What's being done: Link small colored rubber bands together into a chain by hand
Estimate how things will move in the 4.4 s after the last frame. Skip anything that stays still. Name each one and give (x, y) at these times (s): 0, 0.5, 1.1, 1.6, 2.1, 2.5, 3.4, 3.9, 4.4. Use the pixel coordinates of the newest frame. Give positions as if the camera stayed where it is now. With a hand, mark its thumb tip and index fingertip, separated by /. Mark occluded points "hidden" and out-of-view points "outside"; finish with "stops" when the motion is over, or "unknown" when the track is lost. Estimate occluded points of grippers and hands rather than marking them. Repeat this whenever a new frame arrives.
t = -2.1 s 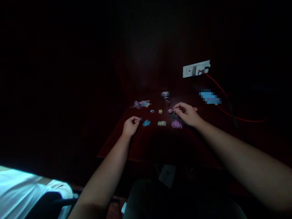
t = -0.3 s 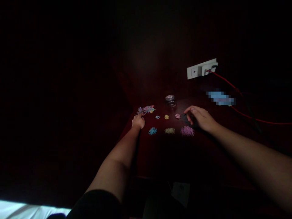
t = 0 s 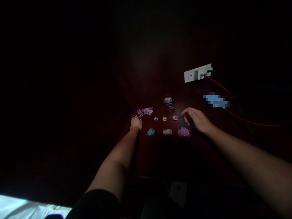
left hand: (141, 119)/(142, 117) (142, 119)/(143, 118) (179, 123)/(181, 120) (184, 124)/(186, 123) (181, 123)/(183, 121) (182, 124)/(184, 121) (180, 123)/(181, 121) (179, 123)/(181, 122) (180, 124)/(180, 123)
right hand: (187, 110)/(182, 115) (193, 106)/(189, 104) (250, 91)/(223, 96) (195, 113)/(192, 113) (186, 122)/(186, 121) (186, 119)/(187, 119) (181, 121)/(183, 122) stops

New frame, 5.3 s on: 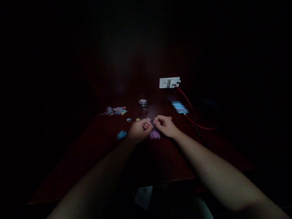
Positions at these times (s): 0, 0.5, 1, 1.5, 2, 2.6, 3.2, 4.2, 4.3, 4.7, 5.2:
small purple band: (153, 125) (152, 124) (154, 125) (154, 125) (154, 131) (154, 129) hidden hidden hidden hidden hidden
left hand: (152, 127)/(151, 127) (151, 127)/(151, 127) (152, 128)/(151, 128) (153, 129)/(152, 129) (152, 133)/(152, 133) (155, 132)/(153, 132) (151, 125)/(151, 131) (118, 121)/(119, 122) (109, 122)/(109, 121) (112, 119)/(111, 116) (111, 119)/(111, 117)
right hand: (154, 124)/(155, 125) (154, 124)/(155, 125) (154, 125)/(156, 125) (155, 125)/(156, 126) (158, 120)/(160, 121) (155, 126)/(156, 127) (156, 130)/(156, 130) (156, 129)/(155, 129) (156, 130)/(155, 129) (156, 128)/(156, 129) (156, 126)/(155, 127)

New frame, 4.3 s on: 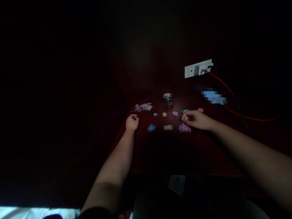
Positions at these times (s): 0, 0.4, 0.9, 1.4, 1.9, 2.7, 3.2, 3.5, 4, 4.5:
small pink band: hidden hidden hidden hidden hidden (167, 107) (178, 112) (180, 115) stops
left hand: (139, 117)/(139, 116) (141, 114)/(139, 112) (140, 114)/(139, 113) (139, 114)/(139, 111) (144, 114)/(144, 112) (165, 108)/(165, 107) (176, 114)/(175, 113) (176, 116)/(178, 115) stops
right hand: (185, 122)/(184, 122) (185, 121)/(184, 121) (185, 119)/(184, 120) (184, 118)/(183, 119) (185, 118)/(184, 119) (182, 117)/(180, 114) (181, 117)/(179, 113) (183, 117)/(179, 116) (181, 117)/(181, 118) (181, 118)/(181, 120)

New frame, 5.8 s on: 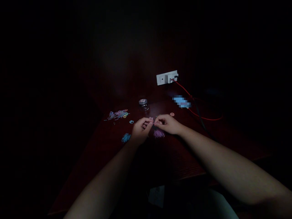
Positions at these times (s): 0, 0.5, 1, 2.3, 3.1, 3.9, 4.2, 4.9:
small pink band: (154, 123) (154, 123) (154, 123) (153, 123) (154, 123) (174, 120) hidden hidden
left hand: (152, 123)/(153, 122) (152, 123)/(153, 122) (152, 123)/(153, 122) (151, 122)/(152, 122) (151, 123)/(151, 123) (150, 122)/(150, 122) (150, 122)/(150, 122) (134, 121)/(136, 119)
right hand: (155, 125)/(155, 126) (154, 126)/(157, 127) (155, 126)/(158, 128) (154, 125)/(156, 127) (156, 122)/(157, 124) (173, 121)/(177, 122) (172, 116)/(177, 121) (164, 116)/(167, 119)

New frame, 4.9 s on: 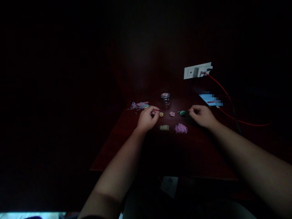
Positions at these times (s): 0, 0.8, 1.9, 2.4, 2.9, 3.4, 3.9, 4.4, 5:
left hand: (157, 112)/(158, 111) (141, 114)/(141, 111) (173, 120)/(176, 120) (172, 120)/(173, 118) (172, 120)/(173, 117) (172, 120)/(173, 117) (172, 120)/(173, 119) (171, 120)/(172, 121) (171, 119)/(172, 122)
right hand: (189, 112)/(192, 116) (185, 110)/(190, 116) (176, 119)/(177, 122) (176, 118)/(176, 123) (175, 120)/(175, 121) stops

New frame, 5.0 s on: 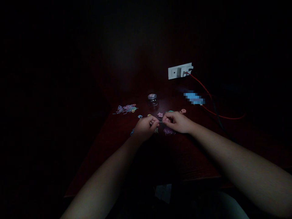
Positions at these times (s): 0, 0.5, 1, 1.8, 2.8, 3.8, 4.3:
small yellow-green band: (161, 122) (161, 123) (159, 122) (159, 122) (159, 123) (148, 128) (152, 128)
left hand: (158, 121)/(159, 124) (159, 122)/(159, 125) (157, 122)/(156, 125) (158, 122)/(157, 126) (157, 122)/(156, 125) (145, 127)/(145, 129) (150, 128)/(153, 128)

